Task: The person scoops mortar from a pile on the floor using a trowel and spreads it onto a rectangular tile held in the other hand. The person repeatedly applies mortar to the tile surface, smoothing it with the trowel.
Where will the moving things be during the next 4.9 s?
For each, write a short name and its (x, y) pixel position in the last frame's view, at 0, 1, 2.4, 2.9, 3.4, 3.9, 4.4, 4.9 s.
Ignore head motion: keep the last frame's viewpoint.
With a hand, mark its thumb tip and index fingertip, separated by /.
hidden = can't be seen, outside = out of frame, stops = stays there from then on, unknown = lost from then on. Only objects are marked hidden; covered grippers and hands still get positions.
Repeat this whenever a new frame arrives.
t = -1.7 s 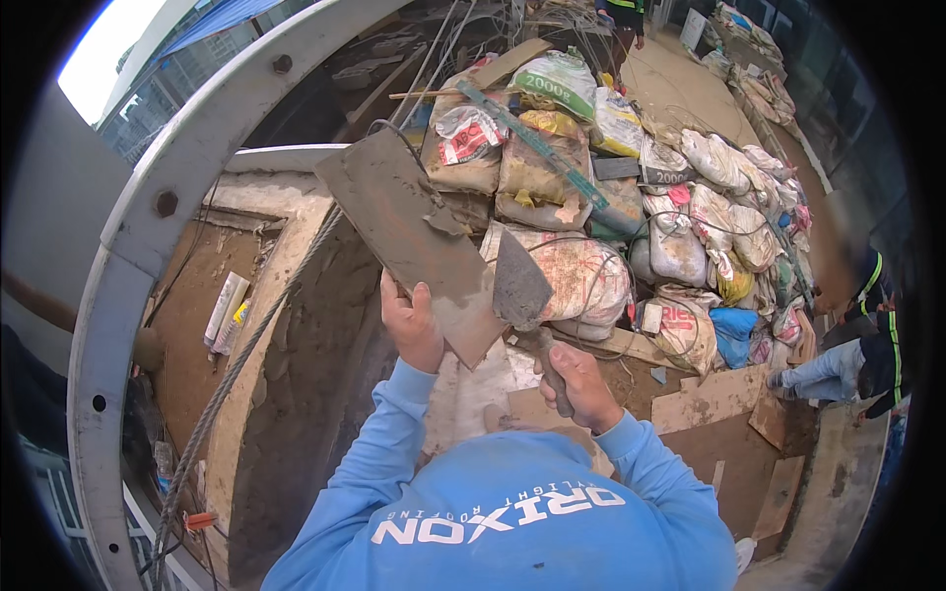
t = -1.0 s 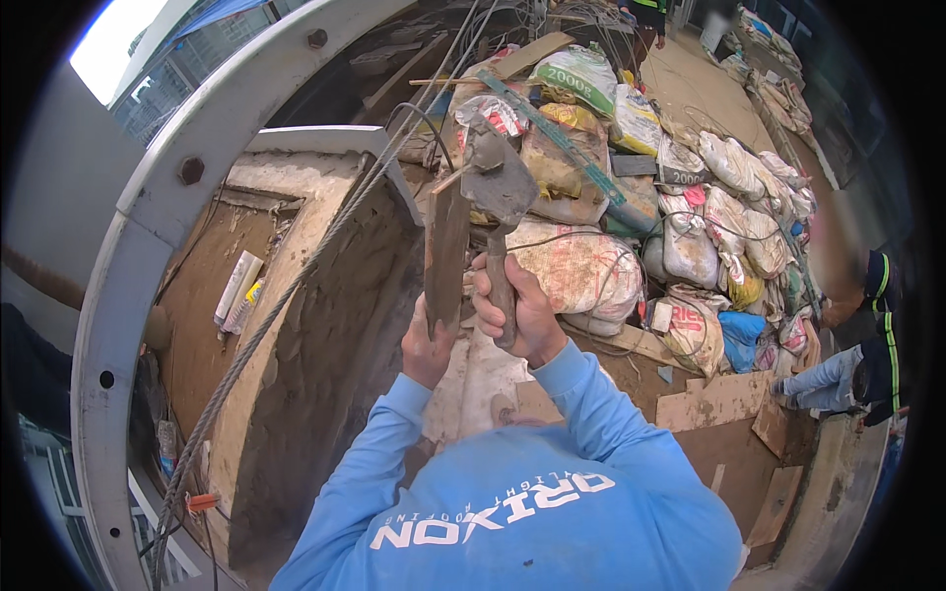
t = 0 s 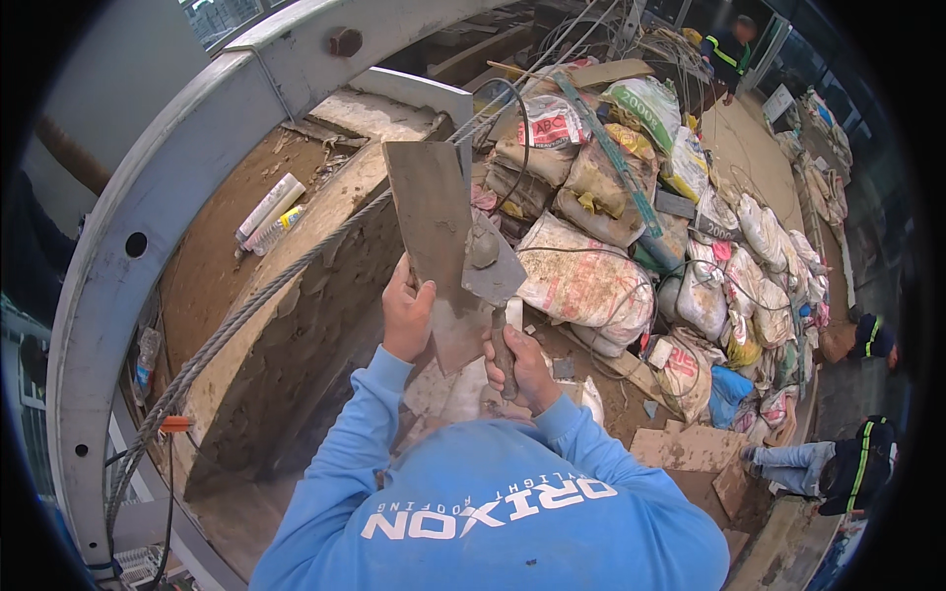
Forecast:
rectangular mortar-covered tile board: (436, 248) (323, 438) (417, 309) (481, 349) (474, 388) (536, 383) (534, 414) (513, 426)
pointed metal trowel: (494, 281) (477, 238) (529, 291) (562, 404) (574, 442) (554, 499) (539, 471) (514, 469)
left hand: (432, 284)/(419, 245) (322, 476)/(320, 466) (388, 315)/(403, 299) (450, 348)/(474, 335) (449, 389)/(462, 368) (519, 384)/(525, 372) (518, 420)/(526, 409) (501, 426)/(511, 415)
right hand: (510, 324)/(486, 338) (484, 257)/(478, 268) (540, 320)/(547, 297) (591, 442)/(598, 418) (565, 476)/(575, 474) (536, 519)/(543, 520) (520, 483)/(523, 485) (492, 476)/(491, 480)

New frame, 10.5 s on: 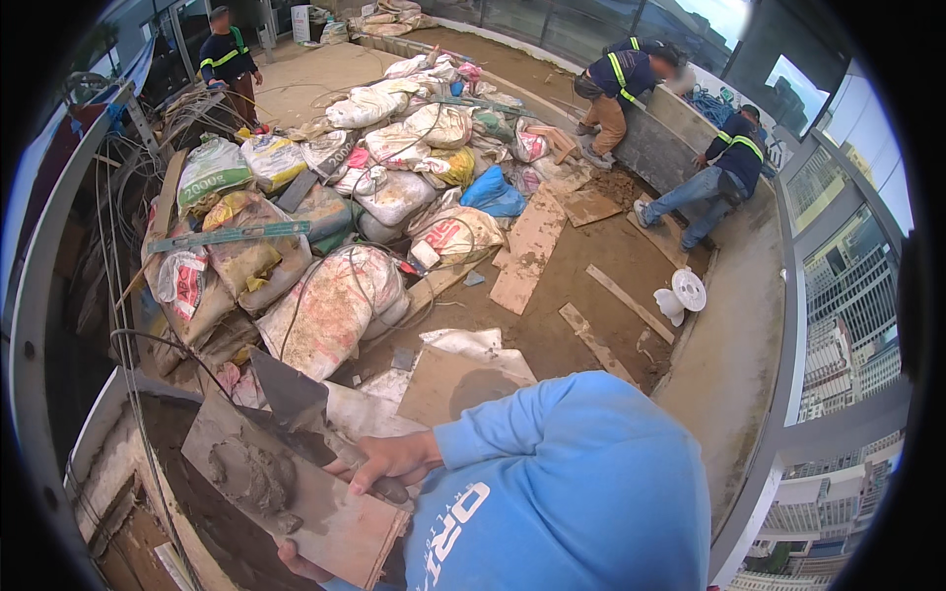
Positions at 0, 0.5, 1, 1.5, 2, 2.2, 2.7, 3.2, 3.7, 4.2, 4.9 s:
rectangular mortar-covered tile board: (291, 491) (311, 517) (353, 587) outside (588, 574) (592, 572) (594, 582) (592, 585) outside outside outside
pointed metal trowel: (303, 406) (320, 425) (293, 441) (316, 554) outside outside outside outside outside (224, 570) outside
left hand: (282, 543)/(283, 497) (342, 563)/(333, 522) outside/(368, 590) outside (608, 545)/(611, 556) (611, 547)/(610, 554) (618, 561)/(611, 568) (615, 567)/(609, 575) (596, 587)/outside (563, 590)/outside outside
right hand: (355, 494)/(316, 486) (393, 507)/(349, 499) (353, 483)/(343, 475) (342, 538)/(337, 541) outside outside outside outside outside (264, 581)/(266, 579) outside

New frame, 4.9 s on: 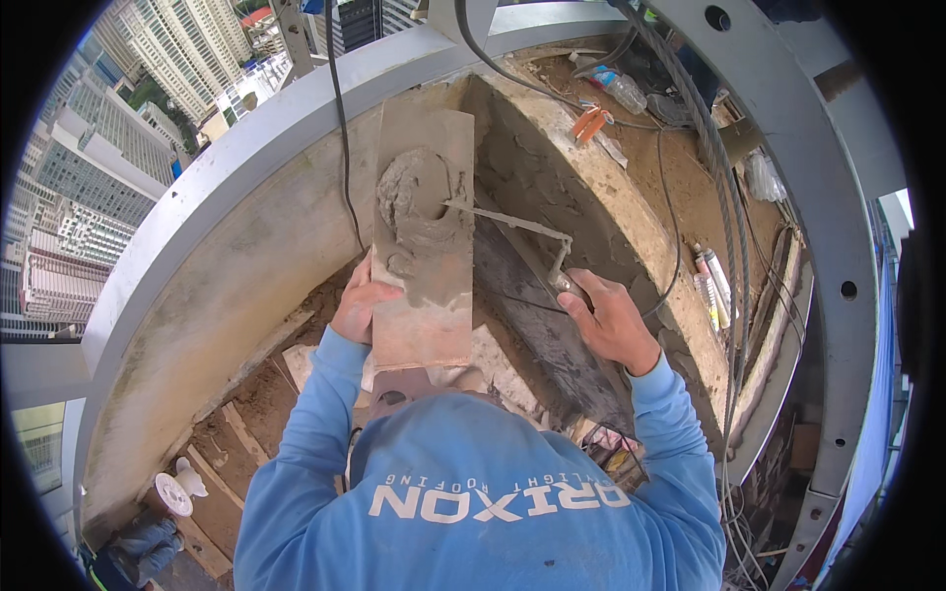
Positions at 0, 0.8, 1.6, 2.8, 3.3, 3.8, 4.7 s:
rectangular mortar-covered tile board: (424, 239) (393, 214) (343, 264) (360, 262) (363, 261) (369, 265) (397, 253)
pointed metal trowel: (529, 229) (490, 163) (498, 120) (489, 113) (495, 143) (499, 147) (538, 164)
left hand: (392, 296)/(401, 239) (342, 278)/(369, 234) (319, 315)/(326, 291) (341, 310)/(346, 283) (347, 312)/(349, 284) (352, 315)/(355, 288) (381, 293)/(382, 265)
right hand: (562, 301)/(569, 278) (488, 188)/(510, 176) (488, 143)/(492, 157) (483, 131)/(479, 144) (485, 172)/(499, 174) (496, 168)/(491, 182) (512, 199)/(531, 198)

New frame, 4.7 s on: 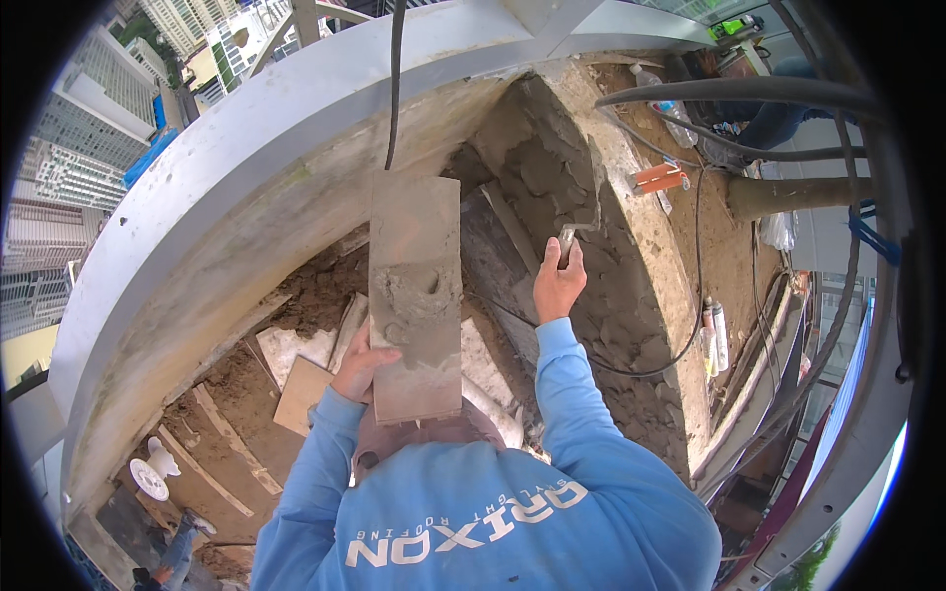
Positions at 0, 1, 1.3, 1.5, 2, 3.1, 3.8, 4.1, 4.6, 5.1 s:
rectangular mortar-covered tile board: (415, 298) (425, 244) (438, 222) (444, 226) (452, 239) (377, 314) (476, 242) (495, 221) (436, 283) (399, 318)
pointed metal trowel: (588, 204) (586, 213) (574, 257) (536, 248) (539, 183) (547, 180) (547, 246) (526, 252) (537, 193) (513, 144)
left hand: (398, 354)/(393, 306) (388, 307)/(395, 250) (425, 303)/(421, 237) (427, 323)/(430, 252) (408, 346)/(418, 280) (369, 380)/(366, 335) (451, 279)/(463, 231) (452, 300)/(467, 237) (414, 350)/(411, 305) (395, 374)/(385, 333)
right hand: (552, 241)/(569, 238) (612, 297)/(602, 283) (592, 335)/(598, 295) (563, 311)/(568, 276) (547, 232)/(567, 212) (531, 208)/(531, 214) (573, 295)/(580, 273) (546, 288)/(552, 265) (528, 234)/(544, 220) (506, 168)/(505, 181)

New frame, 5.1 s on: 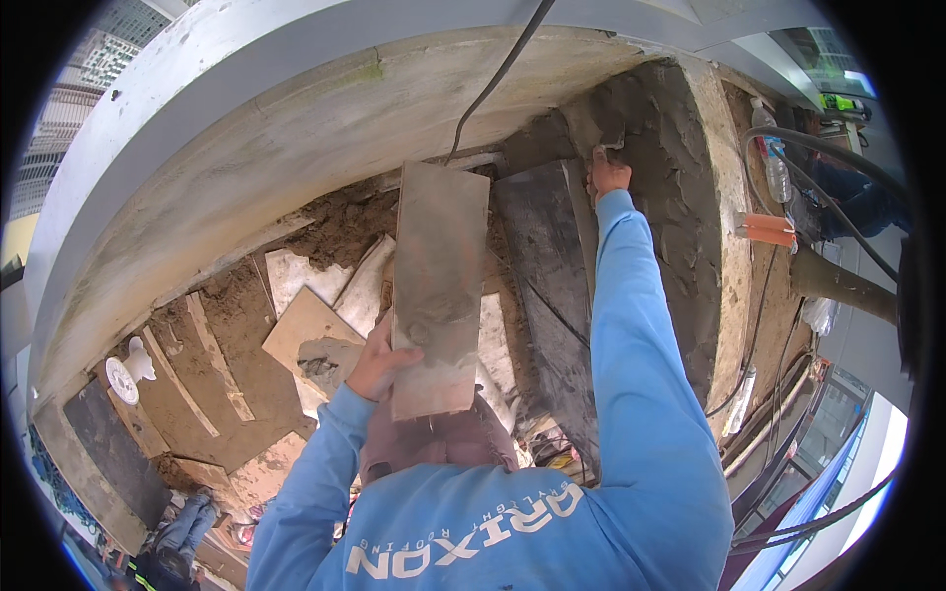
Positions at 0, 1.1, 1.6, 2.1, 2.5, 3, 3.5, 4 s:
rectangular mortar-covered tile board: (439, 288) (550, 256) (580, 266) (602, 275) (647, 244) (612, 266) (444, 287) (456, 274)
pointed metal trowel: (609, 126) (626, 247) (729, 246) (640, 293) (620, 322) (700, 216) (622, 165) (671, 258)
left hand: (420, 355)/(417, 301) (489, 308)/(521, 239) (523, 313)/(550, 241) (544, 315)/(571, 247) (601, 313)/(618, 216) (520, 382)/(554, 274) (405, 353)/(414, 279) (422, 335)/(434, 262)
right hand: (594, 148)/(588, 162) (688, 291)/(653, 318) (698, 325)/(724, 296) (617, 346)/(644, 330) (627, 382)/(648, 354) (675, 278)/(700, 262) (615, 219)/(629, 209) (648, 290)/(650, 291)

